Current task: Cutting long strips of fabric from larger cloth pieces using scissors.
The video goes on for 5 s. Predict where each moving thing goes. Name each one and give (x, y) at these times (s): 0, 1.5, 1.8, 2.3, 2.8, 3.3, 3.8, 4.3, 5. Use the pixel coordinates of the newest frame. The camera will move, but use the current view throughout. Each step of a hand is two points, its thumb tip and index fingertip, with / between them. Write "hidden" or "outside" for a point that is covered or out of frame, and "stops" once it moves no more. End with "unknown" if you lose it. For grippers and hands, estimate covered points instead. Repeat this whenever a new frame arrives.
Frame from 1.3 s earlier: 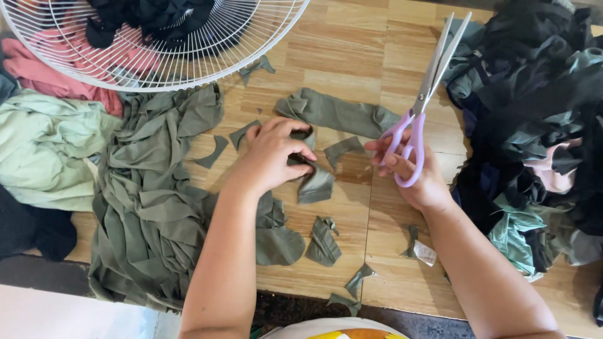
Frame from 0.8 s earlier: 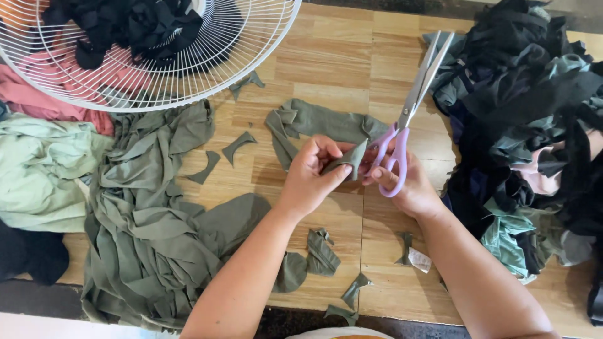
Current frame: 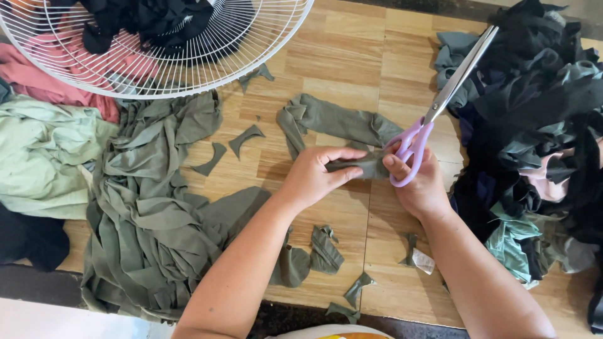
lilac-handled scissors: (429, 117) (390, 120) (405, 119) (339, 162) (329, 172) (330, 170) (337, 165) stops
olive fabric strip: (363, 165) (350, 157) (357, 169) (300, 147) (291, 147) (294, 142) (299, 128) (302, 123) (293, 147)
left hand: (360, 174)/(364, 154) (358, 158)/(349, 160) (361, 167)/(362, 169) (296, 117)/(296, 115) (288, 111)/(277, 105) (286, 112)/(288, 102) (309, 122)/(302, 95) (314, 125)/(303, 93) (300, 118)/(292, 92)
right hand: (387, 160)/(394, 145) (373, 179)/(374, 143) (371, 174)/(380, 157) (362, 192)/(348, 194) (357, 212)/(335, 208) (359, 208)/(338, 212) (352, 202)/(342, 202) (351, 204)/(345, 203) (350, 205)/(348, 205)

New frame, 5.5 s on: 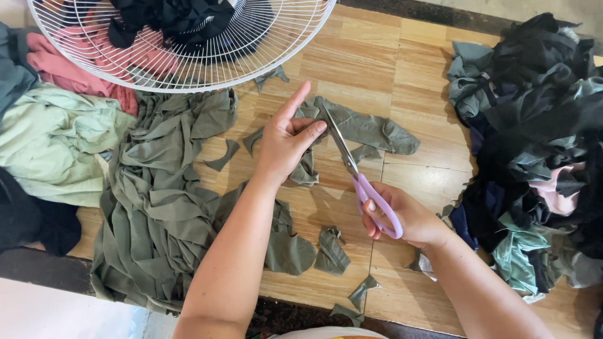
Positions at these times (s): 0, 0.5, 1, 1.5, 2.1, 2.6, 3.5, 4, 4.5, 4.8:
lilac-handled scissors: (352, 167) (353, 167) (358, 160) (357, 159) (367, 151) (365, 153) (351, 164) (355, 161) (350, 162) (350, 161)
olive fabric strip: (309, 146) (310, 154) (311, 149) (327, 152) (329, 155) (327, 150) (326, 130) (329, 131) (327, 130) (324, 127)
left hand: (325, 128)/(307, 83) (329, 134)/(312, 84) (325, 128)/(310, 85) (328, 123)/(326, 116) (340, 136)/(345, 124) (334, 129)/(340, 122) (328, 124)/(320, 94) (327, 123)/(320, 93) (330, 123)/(319, 91) (330, 125)/(315, 89)
right hand: (365, 203)/(357, 204) (371, 203)/(356, 197) (377, 193)/(363, 197) (368, 193)/(358, 198) (402, 169)/(376, 202) (398, 172)/(371, 201) (366, 207)/(346, 199) (368, 195)/(354, 201) (365, 199)/(353, 205) (362, 198)/(354, 206)

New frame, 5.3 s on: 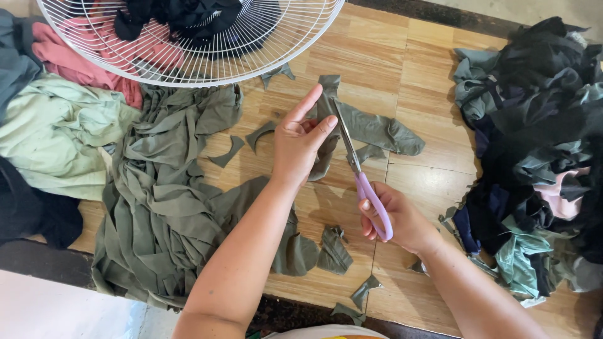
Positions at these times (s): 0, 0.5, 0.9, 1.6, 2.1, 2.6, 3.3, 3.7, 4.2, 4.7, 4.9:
lilac-handled scissors: (354, 161) (361, 162) (356, 163) (356, 166) (357, 164) (356, 168) (353, 165) (363, 158) (361, 159) (359, 162) (366, 153)
olive fabric strip: (326, 127) (333, 132) (323, 137) (317, 147) (317, 151) (310, 147) (314, 147) (321, 151) (315, 153) stops
left hand: (335, 122)/(319, 86) (343, 132)/(334, 94) (332, 121)/(327, 94) (331, 127)/(325, 92) (333, 131)/(309, 88) (319, 114)/(299, 84) (330, 122)/(307, 83) (340, 130)/(319, 90) (331, 127)/(315, 84) (332, 138)/(324, 93) (328, 134)/(318, 91)
right hand: (363, 200)/(360, 205) (368, 197)/(362, 203) (364, 202)/(361, 203) (372, 199)/(363, 203) (374, 197)/(362, 201) (374, 199)/(358, 202) (378, 196)/(359, 210) (388, 190)/(365, 205) (378, 193)/(368, 201) (373, 198)/(364, 196) (372, 199)/(371, 200)

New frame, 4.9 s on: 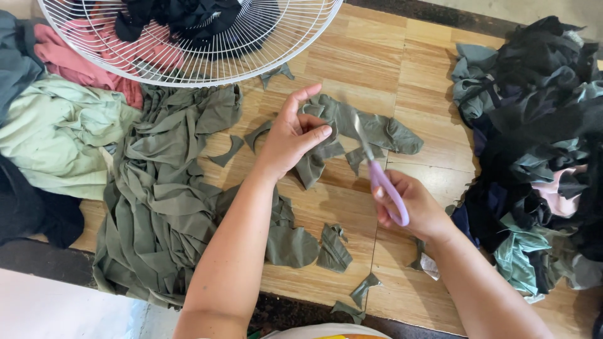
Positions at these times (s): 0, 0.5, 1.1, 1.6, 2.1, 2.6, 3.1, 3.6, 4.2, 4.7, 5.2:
lilac-handled scissors: (367, 151) (399, 129) (489, 91) (385, 123) (411, 128) (261, 162) (333, 199) (357, 177) (413, 164) (437, 160) (441, 157)
olive fabric strip: (316, 155) (281, 146) hidden hidden hidden hidden hidden hidden hidden hidden hidden
olive fabric strip with rounded end: (370, 127) (370, 127) (393, 155) (240, 103) (287, 124) (287, 124) (287, 124) (287, 124) (286, 117) (417, 148) (348, 154)
folded olive fabric scrap: (334, 250) (334, 250) (334, 250) (334, 250) (334, 250) (334, 250) (442, 164) (490, 172) stops
small curved olive scrap: (360, 156) (360, 156) (360, 156) (360, 156) (360, 156) (360, 156) (422, 159) hidden hidden hidden hidden
left hand: (329, 131)/(319, 89) (263, 95)/(265, 77) (368, 163)/(367, 150) (245, 93)/(240, 87) (361, 190)/(347, 142) (265, 152)/(274, 156) (342, 198)/(343, 202) (365, 167)/(369, 170) (334, 90)/(307, 66) (367, 153)/(386, 124) (285, 181)/(272, 159)
right hand: (373, 196)/(373, 198) (401, 159)/(420, 148) (417, 148)/(421, 126) (384, 148)/(406, 136) (400, 157)/(427, 150) (370, 265)/(356, 249) (380, 168)/(398, 138) (392, 202)/(404, 157) (404, 192)/(411, 167) (420, 190)/(435, 165) (421, 187)/(438, 162)

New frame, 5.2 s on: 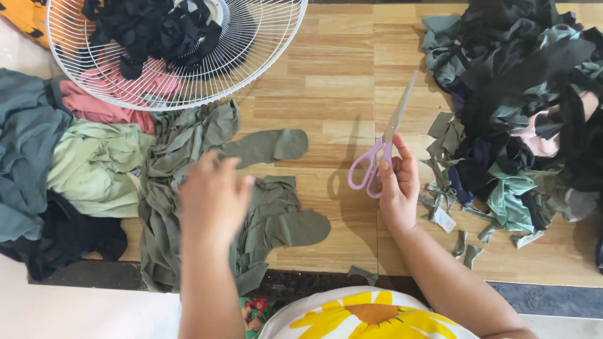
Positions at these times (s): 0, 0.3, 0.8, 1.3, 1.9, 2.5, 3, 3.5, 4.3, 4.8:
lilac-handled scissors: (389, 133) (401, 129) (414, 118) (413, 116) (354, 153) (365, 137) (377, 114) (363, 82) stops
olive fabric strip with rounded end: (264, 146) (237, 156) (217, 174) stops
white wire fan guard: (177, 25) (177, 25) (171, 16) (226, 27) (355, 61) (343, 68) stops
bundle of black fabric strips: (154, 31) (154, 31) (146, 27) (195, 28) (309, 54) (288, 54) stops
long black fabric strip: hidden hidden hidden hidden (313, 113) (323, 113) (324, 129) (312, 120) (340, 113) (325, 115)
left hand: (250, 180)/(236, 162) (306, 175)/(278, 142) (165, 104)/(197, 106) (251, 144)/(236, 121) (291, 157)/(295, 139) (328, 124)/(314, 116) (303, 111)/(311, 112) (263, 99)/(266, 93) (157, 106)/(167, 103) (322, 91)/(317, 94)
right hand: (383, 164)/(397, 138) (394, 158)/(408, 133) (406, 150)/(421, 127) (406, 152)/(414, 131) (364, 184)/(365, 163) (374, 171)/(375, 149) (392, 121)/(388, 109) (349, 137)/(343, 145) (474, 82)/(484, 77) (345, 102)/(332, 91)

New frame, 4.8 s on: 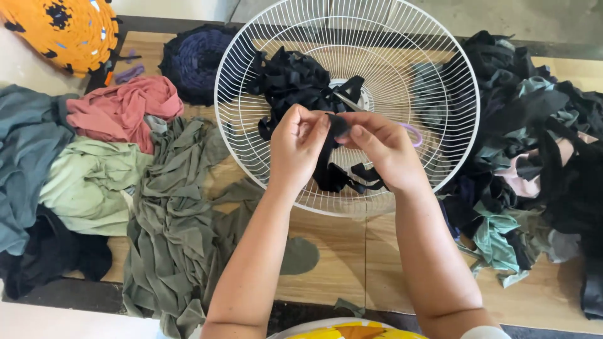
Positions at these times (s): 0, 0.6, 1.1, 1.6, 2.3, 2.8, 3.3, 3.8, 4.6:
long black fabric strip: (332, 141) (342, 147) (331, 164) (312, 162) (343, 130) (341, 176) (339, 163) (350, 162) (327, 137)
left hand: (329, 119)/(325, 122) (338, 152)/(331, 150) (317, 163)/(307, 153) (316, 141)/(300, 139) (242, 125)/(235, 120) (344, 177)/(333, 116) (309, 148)/(315, 168) (300, 133)/(307, 140) (173, 126)/(188, 139)
right hand: (351, 130)/(339, 119) (360, 128)/(348, 136) (343, 148)/(339, 149) (333, 154)/(324, 138) (406, 110)/(411, 129) (349, 155)/(352, 167) (387, 129)/(390, 124) (401, 107)/(395, 116) (512, 107)/(496, 126)

